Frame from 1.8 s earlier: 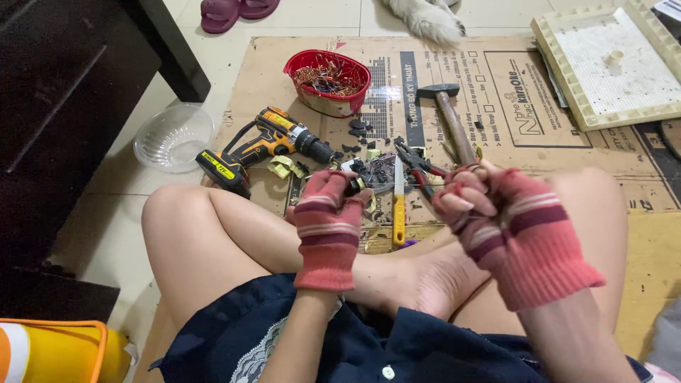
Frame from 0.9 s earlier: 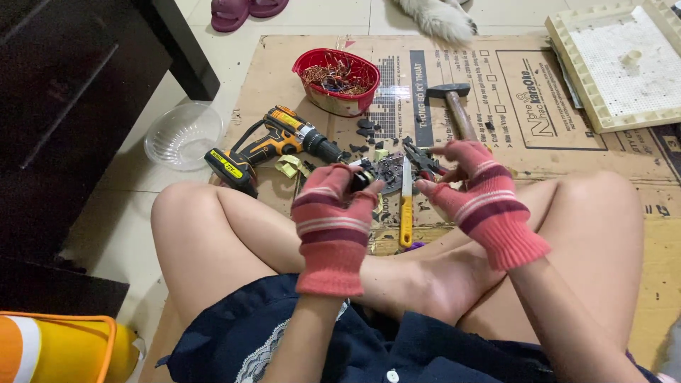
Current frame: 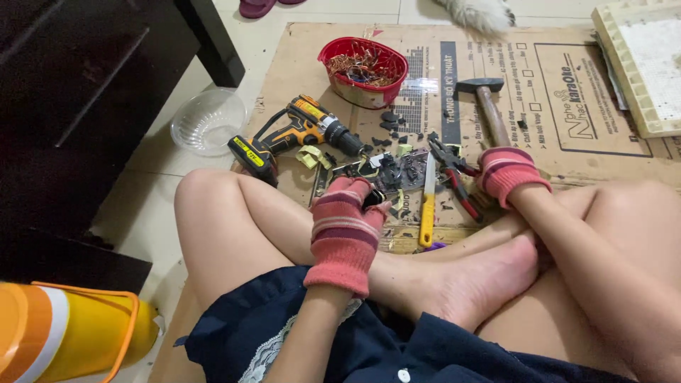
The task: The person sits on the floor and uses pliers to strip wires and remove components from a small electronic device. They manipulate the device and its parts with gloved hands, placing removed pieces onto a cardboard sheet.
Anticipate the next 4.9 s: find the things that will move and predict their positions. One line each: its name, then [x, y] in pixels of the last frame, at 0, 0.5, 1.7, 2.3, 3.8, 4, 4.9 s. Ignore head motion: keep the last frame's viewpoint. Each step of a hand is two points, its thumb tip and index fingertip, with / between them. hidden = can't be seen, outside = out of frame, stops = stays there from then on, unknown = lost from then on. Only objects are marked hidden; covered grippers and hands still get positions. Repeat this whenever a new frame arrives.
small black transformer coil with yellow tape: [373, 198] [361, 197] [348, 158] [353, 156] [382, 156] [387, 157] [374, 173]
red and black handled pliers: [453, 170] [453, 167] [387, 146] [391, 160] [426, 202] [431, 201] [453, 218]
left hand: [386, 202]/[376, 192] [375, 200]/[362, 189] [363, 165]/[353, 156] [367, 163]/[358, 159] [394, 160]/[389, 150] [396, 161]/[395, 149] [365, 167]/[374, 169]
right hand: [476, 172]/[479, 164] [480, 172]/[485, 159] [446, 204]/[434, 187] [437, 207]/[444, 200] [431, 251]/[422, 232] [428, 263]/[413, 228] [450, 256]/[444, 223]

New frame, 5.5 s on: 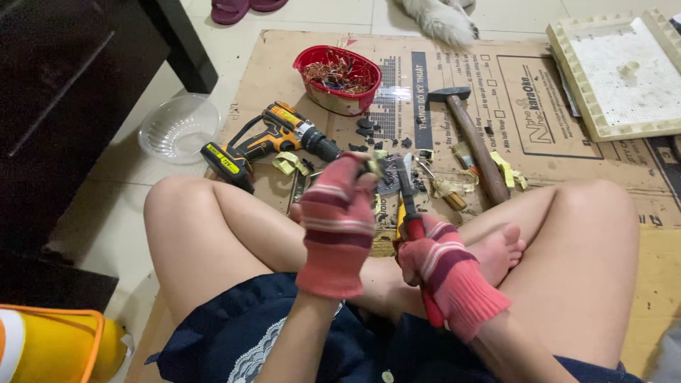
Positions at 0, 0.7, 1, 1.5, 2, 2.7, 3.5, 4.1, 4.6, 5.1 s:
small black transformer coil with yellow tape: [371, 168] [362, 167] [333, 167] [287, 166] [326, 153] [353, 156] [355, 150] [368, 155] [364, 158] [340, 159]
red and black handled pliers: [413, 221] [404, 206] [392, 247] [409, 236] [404, 199] [412, 200] [439, 200] [427, 200] [428, 201] [445, 202]
left hand: [363, 163]/[364, 147] [359, 168]/[364, 172] [337, 163]/[338, 164] [273, 159]/[274, 166] [339, 159]/[323, 147] [366, 155]/[359, 159] [370, 155]/[349, 143] [380, 156]/[374, 157] [376, 159]/[370, 159] [321, 150]/[327, 161]
right hand: [401, 261]/[399, 233] [397, 250]/[391, 209] [400, 282]/[374, 270] [416, 261]/[396, 243] [389, 232]/[386, 219] [400, 215]/[427, 229] [426, 216]/[457, 247] [415, 211]/[432, 220] [418, 209]/[435, 229] [414, 213]/[420, 232]

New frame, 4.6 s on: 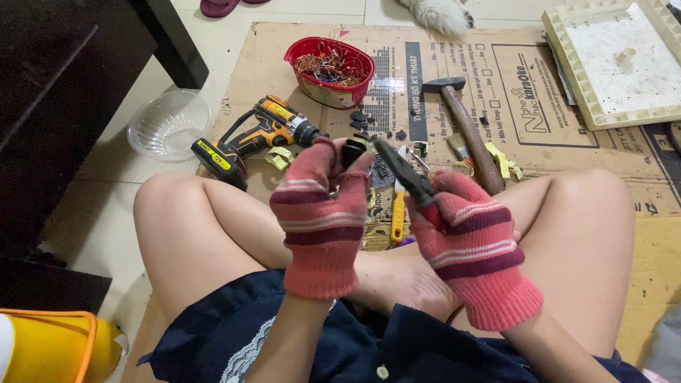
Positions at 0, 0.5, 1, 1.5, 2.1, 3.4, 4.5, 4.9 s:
small black transformer coil with yellow tape: [354, 151] [331, 153] [326, 150] [333, 150] [349, 147] [365, 144] [391, 172] hidden
red and black handled pliers: [421, 195] [439, 195] [426, 209] [430, 184] [420, 176] [429, 187] [404, 256] [432, 176]
strand of copper wire: hidden [338, 106] [321, 111] [317, 118] [339, 107] [349, 111] hidden hidden
left hand: [367, 152]/[361, 152] [312, 144]/[318, 155] [311, 149]/[335, 150] [326, 154]/[343, 154] [332, 143]/[354, 151] [358, 153]/[362, 152] [378, 117]/[420, 163] [293, 184]/[322, 196]
right hand: [412, 203]/[430, 223] [408, 207]/[414, 226] [393, 233]/[414, 243] [427, 201]/[432, 200] [423, 194]/[436, 198] [434, 209]/[438, 182] [423, 290]/[419, 291] [405, 191]/[420, 207]

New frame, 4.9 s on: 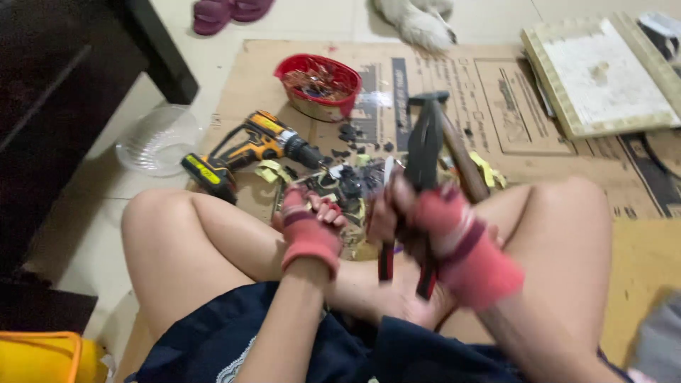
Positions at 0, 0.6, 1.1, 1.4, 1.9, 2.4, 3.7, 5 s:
red and black handled pliers: [419, 186] [425, 168] [348, 87] [306, 85] [334, 101] [452, 169] stops
yellow-handled knife: [387, 176] [387, 176] [387, 176] [387, 176] [387, 176] [387, 176] [412, 165] [472, 164]
broken black circuit board: [347, 185] [347, 185] [347, 185] [347, 185] [347, 185] [347, 185] [362, 183] [366, 185]
left hand: [288, 196]/[316, 207] [330, 179]/[337, 188] [317, 190]/[329, 195] [320, 188]/[328, 195] [308, 186]/[318, 193] [309, 185]/[287, 181] [303, 160]/[280, 157] [345, 214]/[328, 174]
right hand: [392, 200]/[408, 216] [423, 204]/[402, 186] [340, 92]/[332, 104] [300, 79]/[287, 100] [333, 99]/[316, 109] [444, 164]/[446, 188] [406, 182]/[418, 191] [423, 184]/[432, 175]

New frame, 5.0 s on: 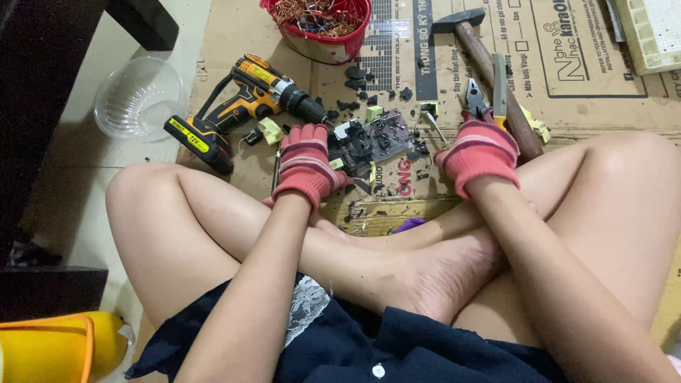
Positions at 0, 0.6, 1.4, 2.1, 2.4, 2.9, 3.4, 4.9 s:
small screwdriver with amber handle: [441, 136] [424, 154] [401, 177] [401, 179] [403, 178] [397, 176] stops
broken black circuit board: [365, 146] [368, 159] [360, 156] [356, 152] [357, 149] [355, 149] [352, 143] [351, 154]
left hand: [344, 178]/[322, 130] [351, 193]/[330, 142] [365, 133]/[356, 131] [363, 140]/[352, 130] [363, 140]/[353, 132] [364, 139]/[354, 133] [375, 142]/[358, 126] [365, 112]/[359, 124]
right hand: [436, 141]/[448, 128] [420, 146]/[431, 133] [402, 191]/[410, 179] [403, 207]/[410, 184] [405, 207]/[413, 185] [399, 191]/[403, 175] [389, 185]/[396, 171] [391, 184]/[398, 171]

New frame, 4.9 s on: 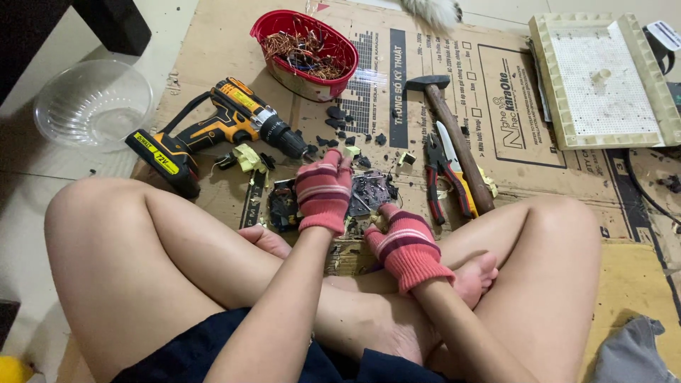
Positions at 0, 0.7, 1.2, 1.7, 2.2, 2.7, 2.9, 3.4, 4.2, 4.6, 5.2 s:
small screwdriver with amber handle: [373, 216] [388, 209] [383, 215] [384, 204] [370, 173] [369, 206] [367, 203] [366, 204] [364, 205] [362, 205] [380, 203]
left hand: [351, 155]/[343, 164] [331, 176]/[319, 159] [332, 174]/[321, 169] [331, 169]/[323, 171] [328, 164]/[322, 169] [332, 165]/[323, 165] [333, 166]/[322, 165] [333, 172]/[320, 169] stops
right hand: [370, 226]/[375, 213] [384, 220]/[392, 210] [384, 224]/[388, 213] [383, 212]/[385, 204] [369, 194]/[378, 192] [365, 220]/[374, 218] [365, 219]/[374, 212] [364, 217]/[374, 209] [357, 220]/[366, 211] [355, 211]/[366, 205] [372, 212]/[380, 207]

